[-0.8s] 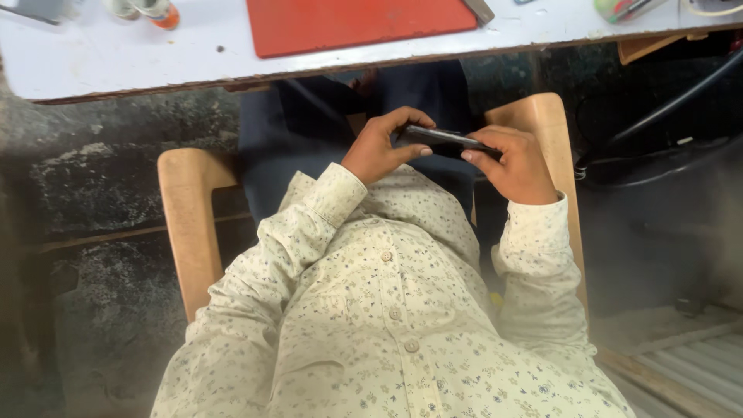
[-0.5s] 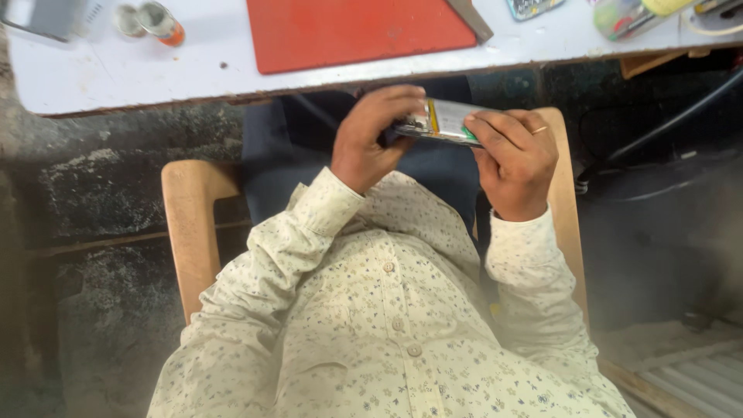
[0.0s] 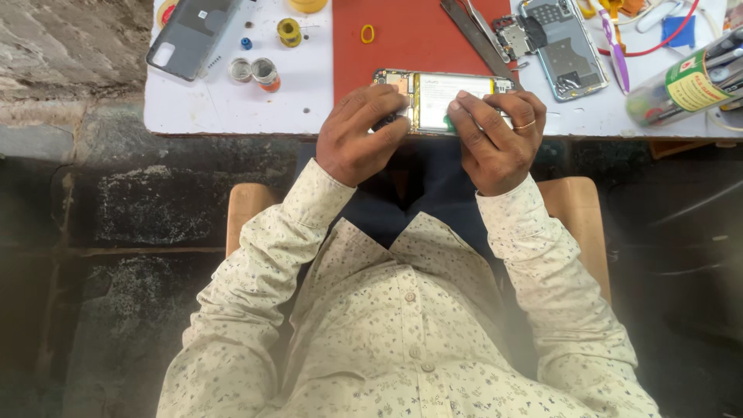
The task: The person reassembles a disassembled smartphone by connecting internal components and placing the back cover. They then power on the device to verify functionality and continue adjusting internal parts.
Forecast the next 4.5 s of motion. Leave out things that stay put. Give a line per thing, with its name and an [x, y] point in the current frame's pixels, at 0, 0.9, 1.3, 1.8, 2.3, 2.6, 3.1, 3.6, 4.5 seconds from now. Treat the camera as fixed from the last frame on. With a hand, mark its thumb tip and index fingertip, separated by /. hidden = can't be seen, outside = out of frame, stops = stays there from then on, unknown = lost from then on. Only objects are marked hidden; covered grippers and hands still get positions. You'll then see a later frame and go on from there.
opened smartphone with exposed battery: [443, 102] [420, 71] [422, 63] [422, 65] [424, 66] [427, 63] stops
left hand: [403, 126]/[402, 121] [401, 79]/[392, 57] [408, 73]/[410, 54] [409, 75]/[408, 59] [405, 78]/[414, 62] [399, 76]/[413, 61] [401, 77]/[413, 63] [402, 76]/[414, 63] [399, 71]/[411, 57]
right hand: [458, 115]/[451, 104] [438, 83]/[435, 60] [434, 75]/[433, 48] [433, 69]/[428, 57] [432, 71]/[428, 63] [441, 56]/[439, 48] [434, 58]/[435, 53] [436, 58]/[438, 52] [435, 54]/[435, 45]

